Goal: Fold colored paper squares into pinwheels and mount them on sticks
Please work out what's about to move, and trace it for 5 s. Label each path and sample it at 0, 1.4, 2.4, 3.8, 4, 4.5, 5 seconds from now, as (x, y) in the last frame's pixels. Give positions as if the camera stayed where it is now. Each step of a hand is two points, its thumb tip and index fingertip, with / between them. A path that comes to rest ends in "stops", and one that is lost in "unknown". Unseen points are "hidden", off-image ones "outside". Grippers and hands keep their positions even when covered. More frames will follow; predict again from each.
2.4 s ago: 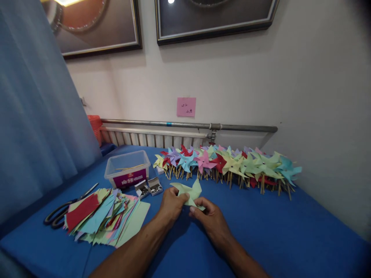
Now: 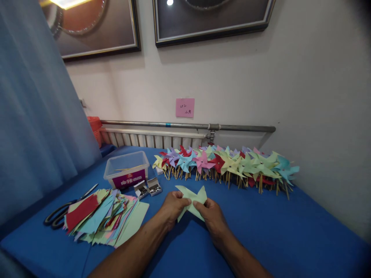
light green paper pinwheel: (192, 202) (197, 200) (197, 201) (200, 197) (199, 198) (200, 197) (198, 200)
left hand: (194, 201)/(190, 201) (152, 186)/(153, 188) (154, 186)/(154, 190) (180, 208)/(181, 209) (174, 206)/(180, 210) (188, 197)/(191, 199) (189, 200)/(195, 201)
right hand: (192, 199)/(190, 197) (197, 197)/(196, 197) (196, 198)/(194, 197) (199, 194)/(198, 194) stops

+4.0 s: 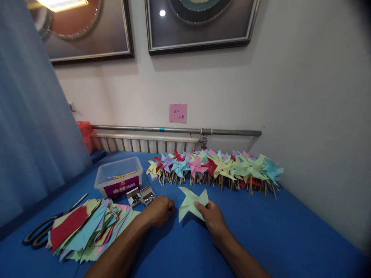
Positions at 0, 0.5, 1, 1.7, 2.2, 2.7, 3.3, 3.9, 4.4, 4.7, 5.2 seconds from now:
left hand: (169, 212)/(175, 216) (182, 202)/(185, 205) (184, 206)/(189, 207) (186, 204)/(188, 208) (185, 204)/(185, 203) (190, 204)/(188, 203) (189, 204)/(187, 209) stops

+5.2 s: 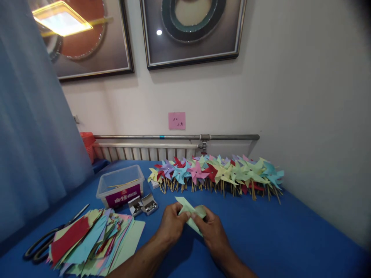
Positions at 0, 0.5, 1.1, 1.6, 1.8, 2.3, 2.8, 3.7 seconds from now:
right hand: (191, 212)/(195, 218) (191, 211)/(194, 215) (191, 211)/(193, 213) (191, 211)/(192, 213) (191, 210)/(192, 210) (189, 212)/(188, 209) stops

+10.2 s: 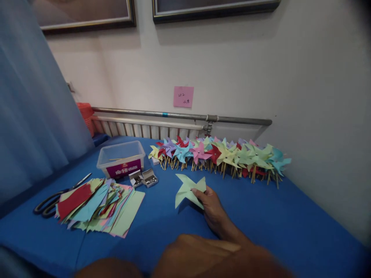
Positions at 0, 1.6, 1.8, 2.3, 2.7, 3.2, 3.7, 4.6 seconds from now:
light green paper pinwheel: (191, 190) (193, 189) (197, 187) (201, 182) (200, 183) (200, 186) stops
thin wooden stick: hidden (132, 137) (147, 148) (181, 173) (184, 184) hidden hidden hidden
right hand: (192, 187)/(193, 183) (193, 187)/(194, 184) (196, 185)/(197, 183) (200, 181)/(202, 180) (198, 183)/(200, 182) stops

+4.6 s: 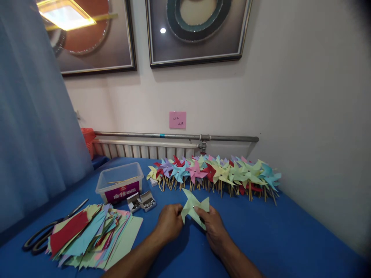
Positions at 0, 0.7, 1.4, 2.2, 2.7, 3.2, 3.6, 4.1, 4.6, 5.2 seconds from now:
light green paper pinwheel: (195, 208) (195, 207) (195, 208) (196, 207) (200, 202) (198, 197) (196, 196) (194, 188) (181, 180) (183, 184)
thin wooden stick: hidden hidden hidden hidden (187, 215) (188, 208) (187, 208) (186, 204) (182, 203) (185, 203)
small metal thumbtack: hidden hidden hidden hidden hidden (198, 196) (197, 196) (194, 189) (181, 180) (183, 184)
left hand: (184, 212)/(186, 221) (182, 212)/(185, 220) (182, 214)/(185, 223) (184, 213)/(186, 223) (185, 215)/(186, 221) (184, 215)/(184, 219) (183, 215)/(183, 218) (185, 210)/(183, 214) (188, 204)/(182, 209) (191, 209)/(185, 213)
right hand: (193, 205)/(194, 202) (193, 205)/(195, 202) (193, 206)/(195, 203) (194, 206)/(196, 203) (200, 200)/(202, 197) (200, 198)/(201, 197) (209, 193)/(208, 196) (196, 200)/(197, 207) (185, 215)/(187, 219) (187, 216)/(187, 221)

